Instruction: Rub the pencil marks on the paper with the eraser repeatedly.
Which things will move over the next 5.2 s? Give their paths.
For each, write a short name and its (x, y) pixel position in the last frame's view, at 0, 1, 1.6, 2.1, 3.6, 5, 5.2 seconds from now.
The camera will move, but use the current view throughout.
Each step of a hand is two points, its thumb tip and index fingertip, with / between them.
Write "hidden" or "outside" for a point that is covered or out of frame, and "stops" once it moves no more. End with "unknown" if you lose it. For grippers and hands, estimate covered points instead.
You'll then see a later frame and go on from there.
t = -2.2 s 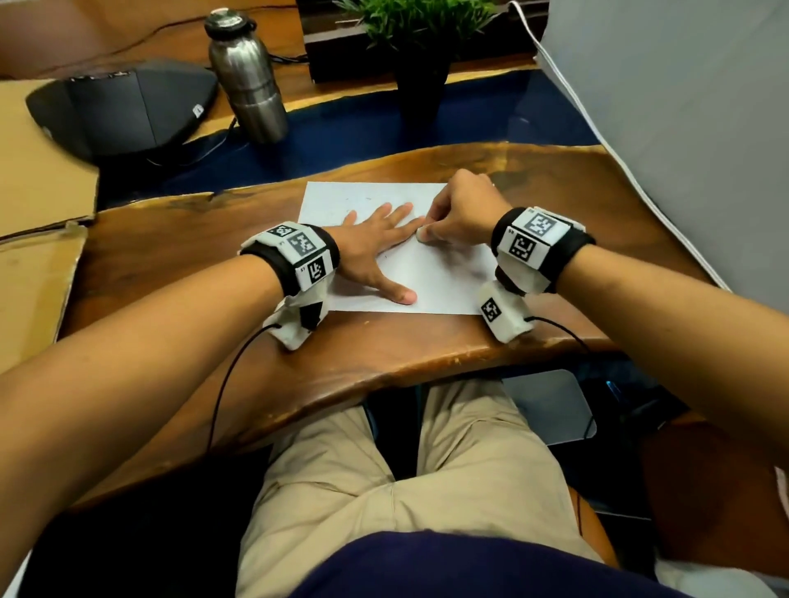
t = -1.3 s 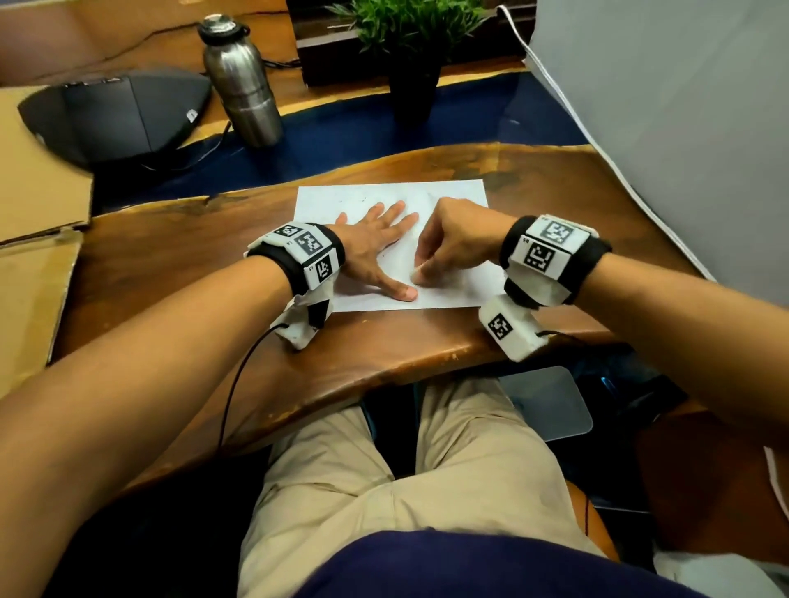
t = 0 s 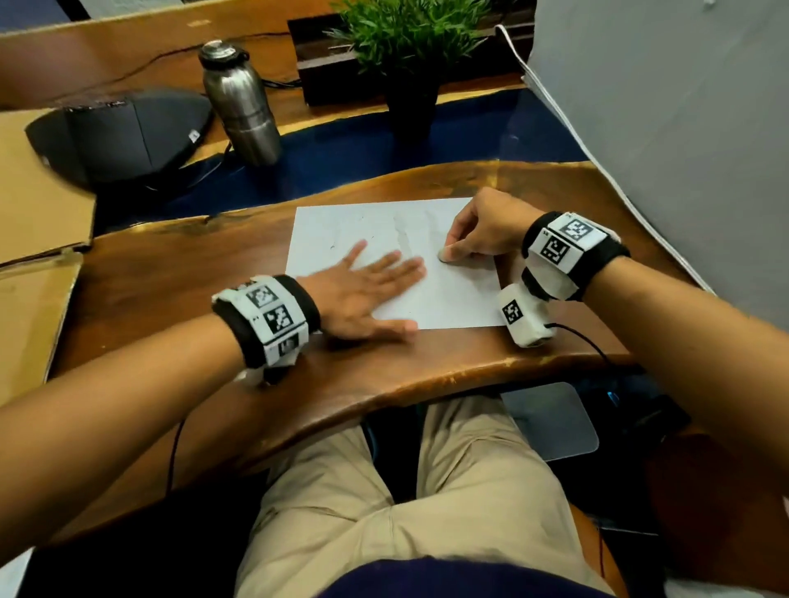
small white eraser: (444, 256) (407, 235) (401, 277) (401, 264) (400, 240) (403, 249) (403, 238)
left hand: (414, 327)/(425, 269) (388, 306)/(400, 221) (387, 310)/(391, 218) (386, 310)/(381, 214) (386, 313)/(393, 220) stops
right hand: (442, 255)/(450, 253) (402, 237)/(411, 230) (400, 277)/(408, 270) (399, 263)/(406, 256) (396, 243)/(403, 236) (401, 248)/(409, 242) (401, 241)/(408, 233)

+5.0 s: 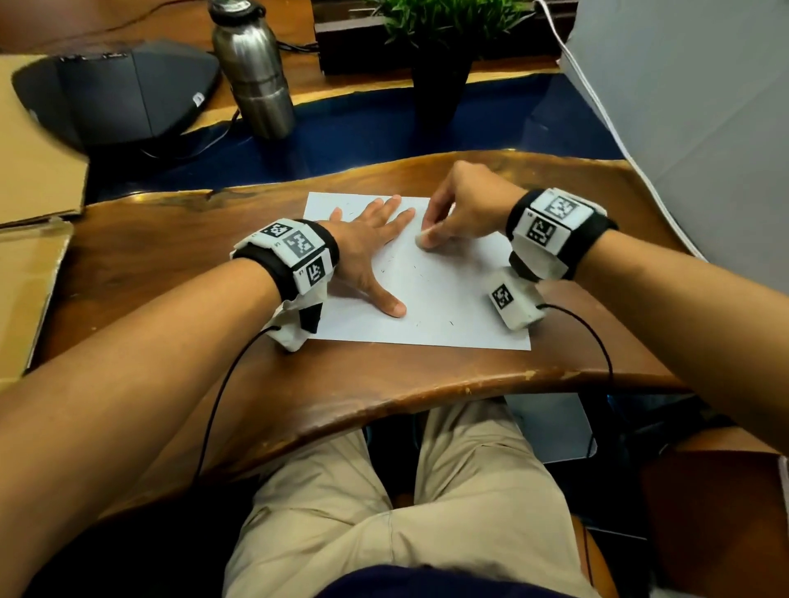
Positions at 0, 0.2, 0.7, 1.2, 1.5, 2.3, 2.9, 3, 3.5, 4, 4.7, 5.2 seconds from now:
white sheet of paper: (412, 268) (412, 268) (412, 268) (403, 262) (428, 267) stops
small white eraser: (422, 243) (423, 231) (423, 209) (437, 262) (460, 237) (385, 250) (368, 267) (377, 241) (372, 271) (378, 263) (385, 258) (384, 272)
left hand: (400, 315)/(410, 210) (400, 314)/(410, 209) (401, 314)/(404, 206) (414, 298)/(390, 201) (393, 311)/(378, 235) (394, 314)/(374, 215) (392, 311)/(371, 211) (393, 311)/(372, 212) (391, 312)/(378, 215) stops
right hand: (420, 242)/(429, 235) (420, 234)/(428, 226) (418, 210)/(426, 203) (435, 260)/(444, 255) (455, 238)/(465, 236) (381, 248)/(392, 244) (362, 267)/(373, 260) (370, 244)/(382, 239) (369, 271)/(378, 263) (375, 262)/(384, 257) (382, 256)/(394, 251) (382, 269)/(389, 263)

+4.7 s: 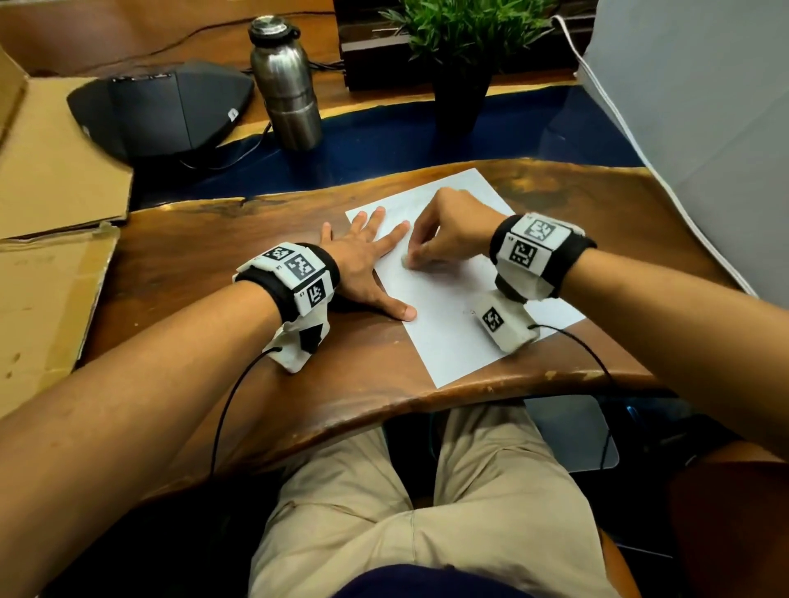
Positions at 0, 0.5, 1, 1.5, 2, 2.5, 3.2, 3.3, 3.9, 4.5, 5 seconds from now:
small white eraser: (408, 261) (407, 274) (456, 238) (463, 243) (463, 244) (389, 247) (404, 223) (391, 222) (378, 243) (377, 229) (390, 251)
left hand: (415, 315)/(406, 222) (414, 315)/(405, 221) (410, 308)/(408, 226) (455, 358)/(457, 285) (459, 298)/(451, 247) (406, 303)/(389, 220) (410, 302)/(372, 209) stops
right hand: (405, 259)/(416, 255) (405, 271)/(412, 266) (450, 236)/(460, 236) (460, 242)/(470, 243) (460, 243)/(471, 244) (386, 248)/(396, 241) (399, 224)/(411, 219) (388, 224)/(397, 218) (373, 247)/(385, 238) (369, 231)/(379, 218) (384, 253)/(393, 242)

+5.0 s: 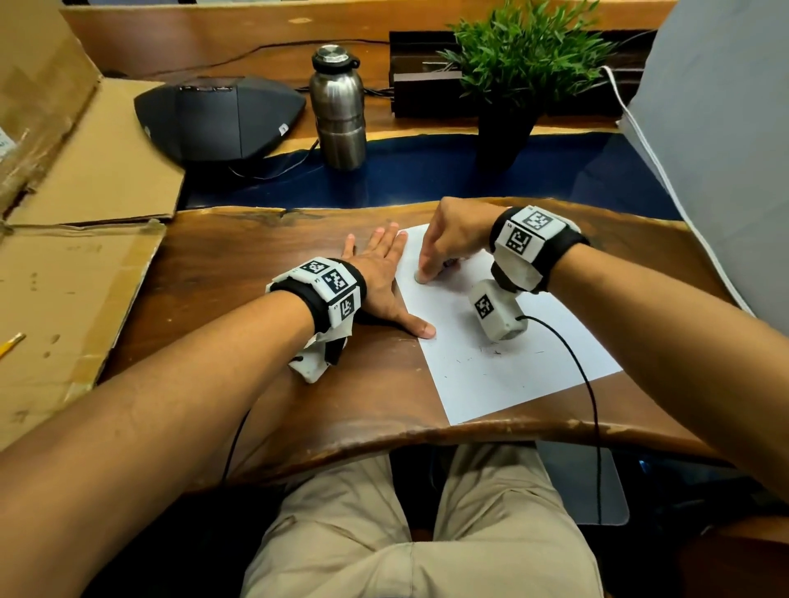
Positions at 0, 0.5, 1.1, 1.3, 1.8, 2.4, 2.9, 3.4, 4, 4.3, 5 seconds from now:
white sheet of paper: (483, 305) (483, 305) (483, 305) (483, 305) (483, 305) (483, 305) (483, 305) (483, 305) (478, 285) (470, 272) (472, 267)
small white eraser: (420, 277) (419, 257) (422, 257) (427, 267) (427, 260) (430, 254) (436, 259) (448, 265) (473, 259) (455, 257) (424, 289)
left hand: (435, 330)/(402, 230) (435, 330)/(409, 231) (434, 332)/(409, 232) (432, 337)/(411, 235) (448, 321)/(419, 233) (449, 319)/(421, 232) (449, 318)/(420, 232) (448, 320)/(420, 233) (422, 320)/(380, 290) (412, 319)/(426, 243) (418, 317)/(426, 242)
right hand: (414, 279)/(424, 269) (416, 257)/(420, 248) (419, 255)/(425, 247) (426, 268)/(431, 258) (424, 262)/(430, 252) (428, 255)/(435, 246) (434, 261)/(440, 251) (443, 266)/(450, 259) (468, 262)/(476, 257) (451, 256)/(457, 250) (423, 289)/(430, 284)

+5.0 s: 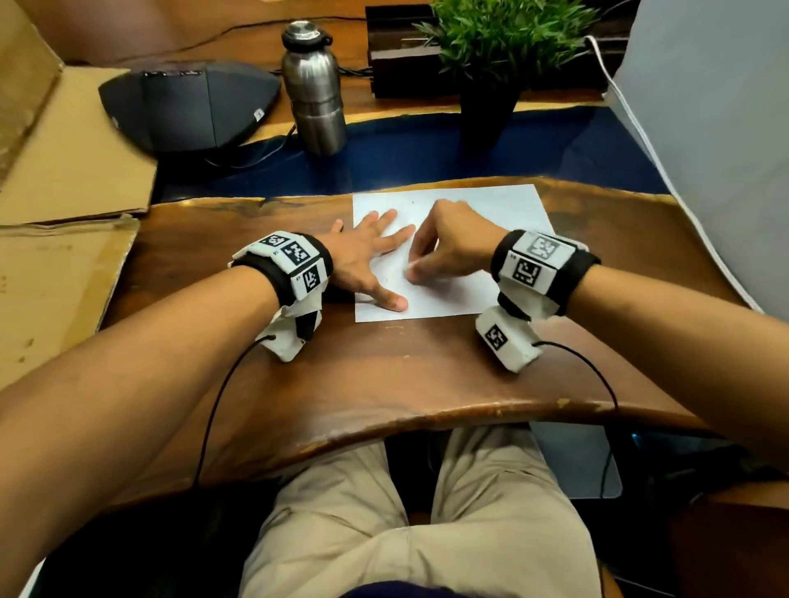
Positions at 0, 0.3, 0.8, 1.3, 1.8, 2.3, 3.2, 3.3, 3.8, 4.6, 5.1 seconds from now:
white sheet of paper: (456, 250) (456, 250) (456, 250) (456, 250) (456, 250) (469, 263) (476, 268) (476, 268) (476, 268) (476, 268) (468, 277)
small white eraser: (411, 275) (408, 261) (418, 301) (406, 279) (408, 273) (466, 246) (422, 275) (417, 249) (423, 233) (425, 245) (483, 288)
left hand: (405, 304)/(411, 227) (405, 306)/(408, 225) (405, 306)/(401, 221) (402, 306)/(388, 208) (403, 310)/(392, 211) (415, 321)/(412, 227) (426, 299)/(408, 213) (426, 298)/(407, 213) (426, 297)/(411, 215) (431, 302)/(416, 216) (438, 296)/(409, 227)
right hand: (409, 275)/(416, 269) (406, 264)/(412, 256) (416, 299)/(420, 291) (405, 280)/(411, 272) (405, 271)/(411, 263) (464, 248)/(475, 244) (423, 277)/(428, 270) (413, 251)/(421, 242) (415, 237)/(423, 226) (419, 247)/(426, 238) (480, 287)/(489, 283)

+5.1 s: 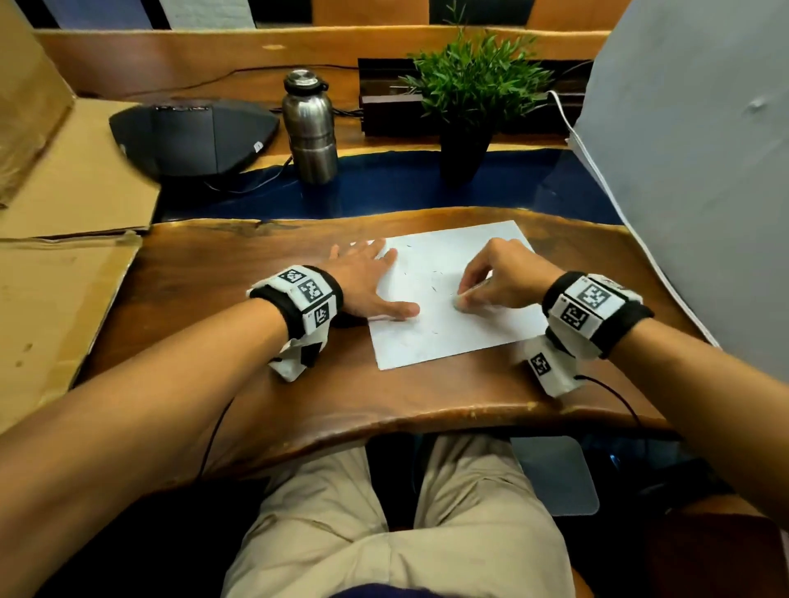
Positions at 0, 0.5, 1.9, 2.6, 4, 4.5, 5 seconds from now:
small white eraser: (460, 303) (465, 293) (391, 322) (408, 294) (419, 286) (419, 289) (415, 318)
left hand: (419, 309)/(393, 248) (389, 341)/(393, 330) (386, 342)/(397, 255) (394, 345)/(416, 264) (407, 338)/(416, 257) (415, 341)/(428, 261) (415, 339)/(427, 259)
right hand: (457, 302)/(465, 299) (462, 292)/(467, 288) (389, 320)/(397, 312) (404, 294)/(412, 288) (418, 285)/(425, 280) (415, 291)/(422, 285) (414, 318)/(419, 312)

